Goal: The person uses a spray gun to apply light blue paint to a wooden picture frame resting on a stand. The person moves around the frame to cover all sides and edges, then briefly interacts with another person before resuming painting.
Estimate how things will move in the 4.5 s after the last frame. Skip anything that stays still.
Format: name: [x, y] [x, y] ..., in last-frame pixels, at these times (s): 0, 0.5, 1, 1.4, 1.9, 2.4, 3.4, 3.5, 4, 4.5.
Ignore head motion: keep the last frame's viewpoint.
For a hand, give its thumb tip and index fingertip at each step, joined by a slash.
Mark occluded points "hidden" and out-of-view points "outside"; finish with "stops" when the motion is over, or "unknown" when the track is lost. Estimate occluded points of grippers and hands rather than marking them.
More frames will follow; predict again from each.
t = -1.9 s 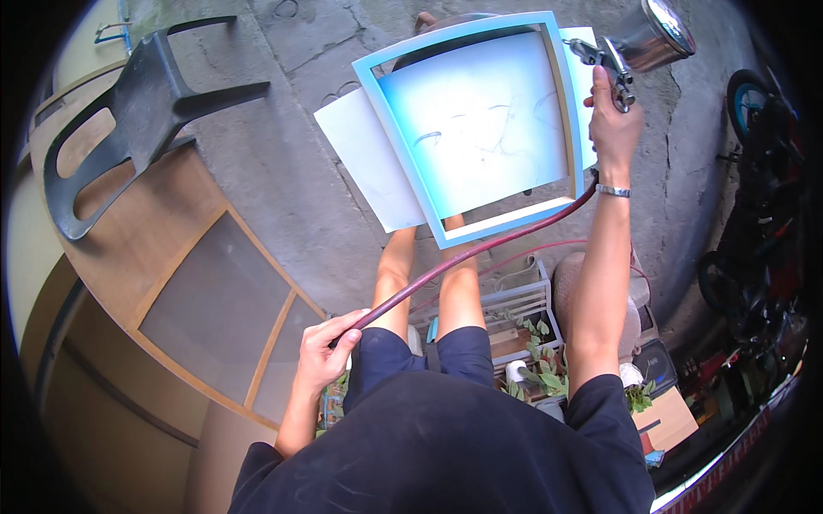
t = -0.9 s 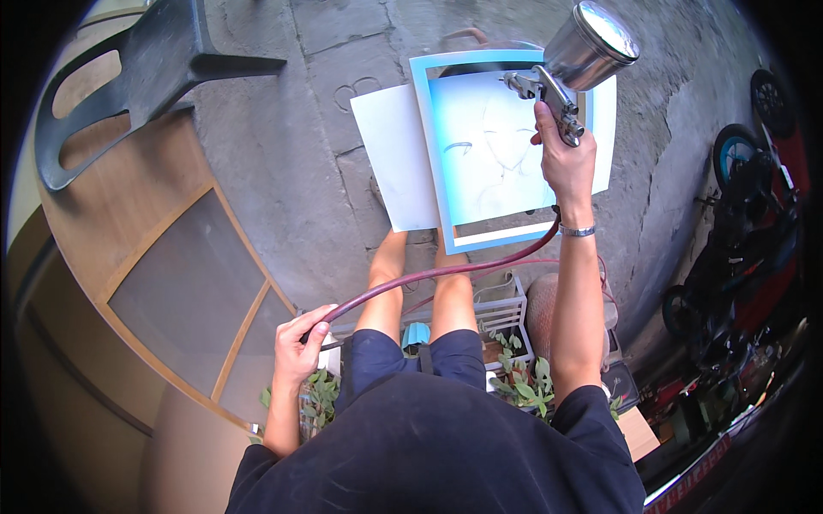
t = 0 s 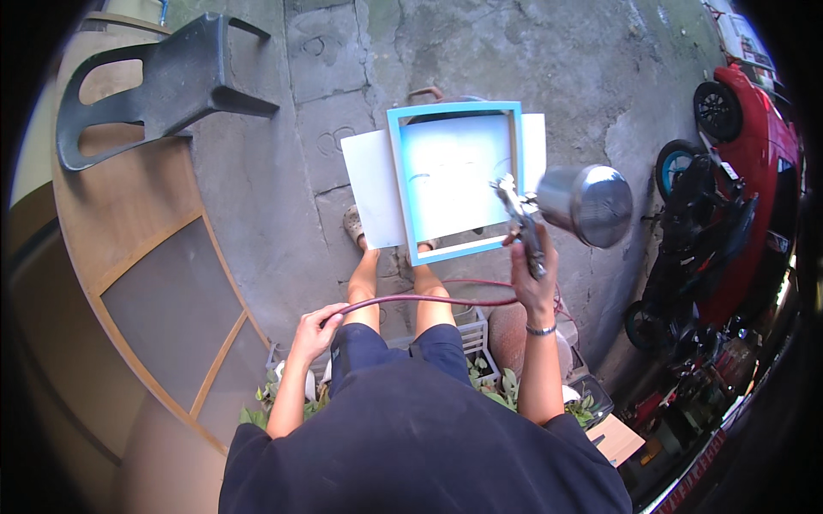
metal spray gun with paint cup: [538, 208] [690, 259] [738, 273] [748, 185] hidden hidden outside outside [391, 31] [460, 38]
red air hose: [414, 297] [532, 313] [617, 310] [641, 251] [672, 164] [672, 80] [541, 30] [530, 30] [548, 39] [575, 42]
left hand: [340, 314]/[344, 304] [404, 319]/[395, 321] [507, 310]/[497, 311] [528, 289]/[517, 293] [592, 231]/[583, 238] [643, 149]/[639, 154] [618, 105]/[617, 106] [616, 102]/[616, 103] [627, 107]/[627, 109] [644, 114]/[644, 116]
right hand: [512, 240]/[519, 228] [671, 279]/[667, 273] [730, 282]/[723, 270] [746, 203]/[738, 192] [739, 55]/[726, 47] unknown

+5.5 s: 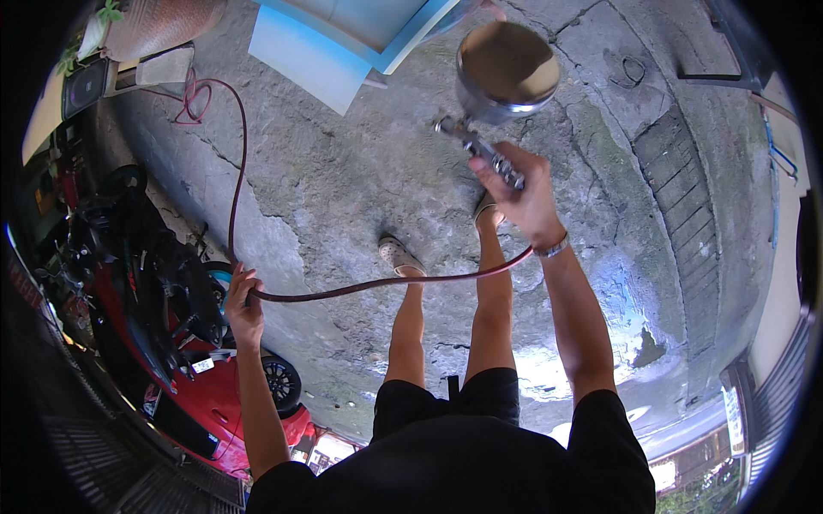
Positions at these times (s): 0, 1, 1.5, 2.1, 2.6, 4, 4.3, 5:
metal spray gun with paint cup: [484, 126] [622, 6] [648, 10] [656, 4] [603, 18] [482, 130] [473, 129] [501, 101]
red air hose: [386, 281] [447, 187] [462, 169] [473, 142] [429, 193] [373, 275] [372, 280] [366, 271]
left hand: [257, 283]/[256, 283] [269, 258]/[269, 256] [267, 243]/[266, 239] [268, 244]/[269, 241] [254, 258]/[253, 252] [247, 292]/[246, 287] stops
right hand: [472, 164]/[488, 163] [603, 15]/[603, 28] [629, 21]/[622, 37] outside/[630, 11] [588, 33]/[584, 47] [466, 169]/[480, 168] [459, 168]/[478, 168] [484, 143]/[501, 143]

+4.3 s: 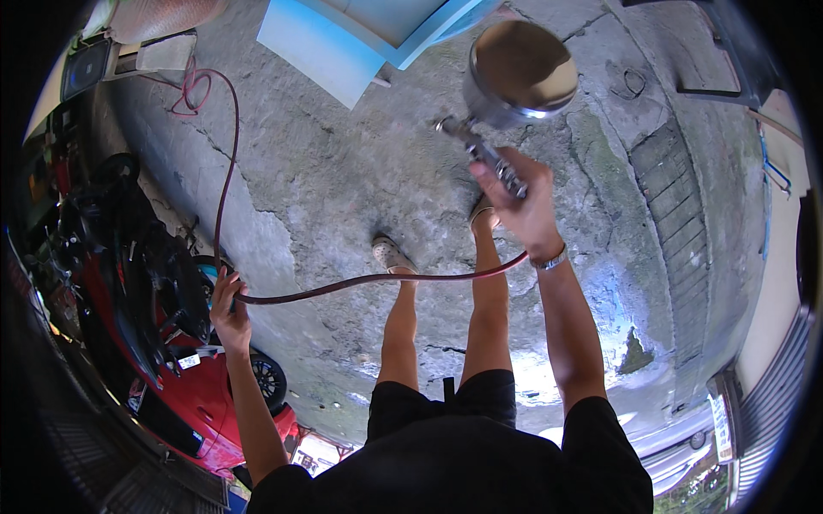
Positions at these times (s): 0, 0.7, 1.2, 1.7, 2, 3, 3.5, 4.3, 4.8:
metal spray gun with paint cup: [486, 128] [515, 103] [553, 45] outside outside hidden hidden outside outside
red air hose: [375, 278] [369, 267] [398, 240] [450, 178] [477, 136] [528, 152] [591, 113] [224, 66] [211, 99]
left hand: [242, 288]/[240, 283] [238, 289]/[237, 283] [250, 279]/[249, 275] [262, 257]/[260, 254] [269, 242]/[268, 237] [404, 244]/[393, 258] [465, 283]/[460, 296] [133, 270]/[159, 257] [121, 263]/[149, 250]
right hand: [471, 167]/[488, 167] [498, 143]/[512, 145] [540, 78]/[549, 89] [603, 10]/[606, 29] outside/[638, 10] unknown

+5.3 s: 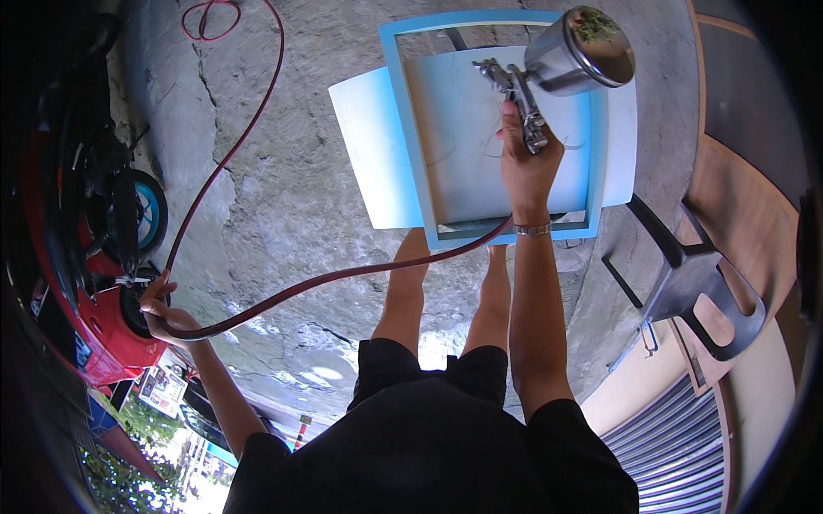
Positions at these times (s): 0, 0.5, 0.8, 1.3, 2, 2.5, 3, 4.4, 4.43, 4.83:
metal spray gun with paint cup: [529, 80] [594, 82] [612, 90] [632, 95] [488, 88] [491, 83] [524, 82] [670, 117] [666, 112] [528, 75]
red air hose: [341, 274] [374, 252] [384, 246] [384, 248] [319, 289] [323, 281] [325, 274] [380, 230] [378, 242] [326, 273]
left hand: [143, 305]/[159, 280] [146, 291]/[162, 266] [147, 290]/[164, 264] [143, 296]/[160, 269] [132, 321]/[152, 292] [135, 321]/[155, 292] [129, 325]/[153, 292] [144, 298]/[157, 264] [143, 298]/[157, 265] [133, 303]/[149, 272]
right hand: [502, 106]/[506, 127] [566, 99]/[562, 112] [588, 99]/[581, 115] [605, 103]/[592, 116] [465, 124]/[474, 144] [469, 113]/[479, 127] [497, 108]/[492, 119] [633, 110]/[618, 123] [633, 110]/[618, 124] [502, 105]/[502, 118]

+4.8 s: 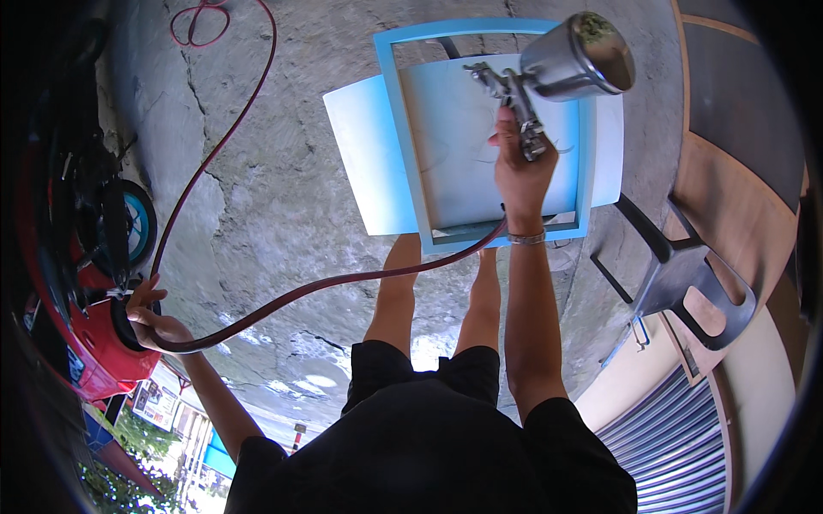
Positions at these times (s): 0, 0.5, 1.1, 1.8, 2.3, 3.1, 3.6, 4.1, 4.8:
metal spray gun with paint cup: [523, 85] [655, 202] [748, 271] [729, 186] [690, 24] [665, 127] [653, 199] [643, 232] [649, 159]
red air hose: [332, 280] [431, 336] [582, 331] [629, 307] [677, 218] [655, 261] [638, 292] [633, 300] [648, 276]
left hand: [132, 317]/[146, 284] [305, 333]/[307, 333] [490, 335]/[486, 336] [578, 302]/[564, 303] [625, 263]/[615, 265] [601, 290]/[592, 292] [585, 308]/[574, 310] [581, 313]/[570, 313] [593, 301]/[582, 304]
right hand: [499, 114]/[497, 126] [625, 241]/[617, 229] [734, 291]/[726, 267] [720, 212]/[710, 209] [692, 46]/[681, 54] [673, 154]/[668, 150] [663, 221]/[662, 213] [652, 253]/[655, 245] [655, 178]/[654, 173]

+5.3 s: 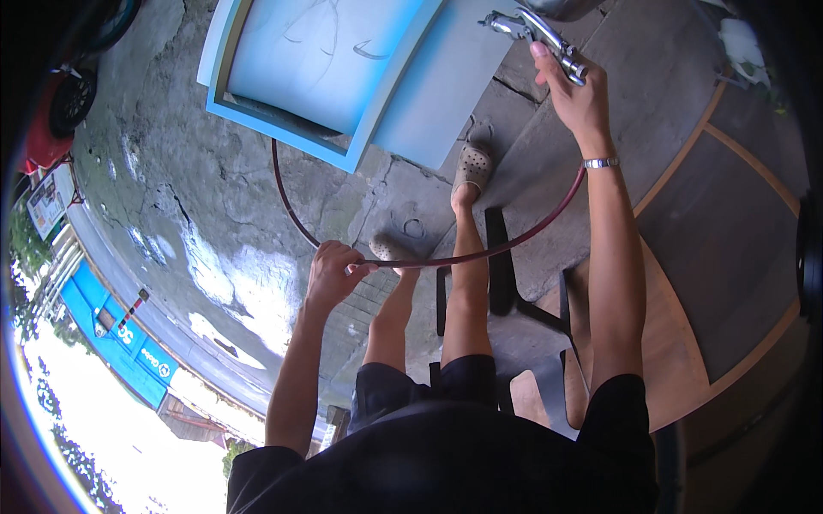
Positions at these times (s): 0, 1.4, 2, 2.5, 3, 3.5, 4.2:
metal spray gun with paint cup: [540, 28] [539, 44] [494, 120] [451, 185] [433, 191] [486, 144] [466, 134]
red air hose: [457, 260] [452, 269] [433, 300] [416, 320] [410, 329] [409, 325] [418, 321]
left hand: [375, 269]/[359, 264] [372, 274]/[354, 269] [359, 288]/[343, 281] [355, 299]/[340, 291] [352, 304]/[336, 297] [347, 303]/[332, 295] [359, 299]/[342, 294]
right hand: [531, 52]/[536, 60] [528, 72]/[530, 80] [491, 155]/[502, 158] [449, 220]/[468, 222] [430, 231]/[453, 227] [474, 189]/[488, 193] [466, 179]/[485, 179]

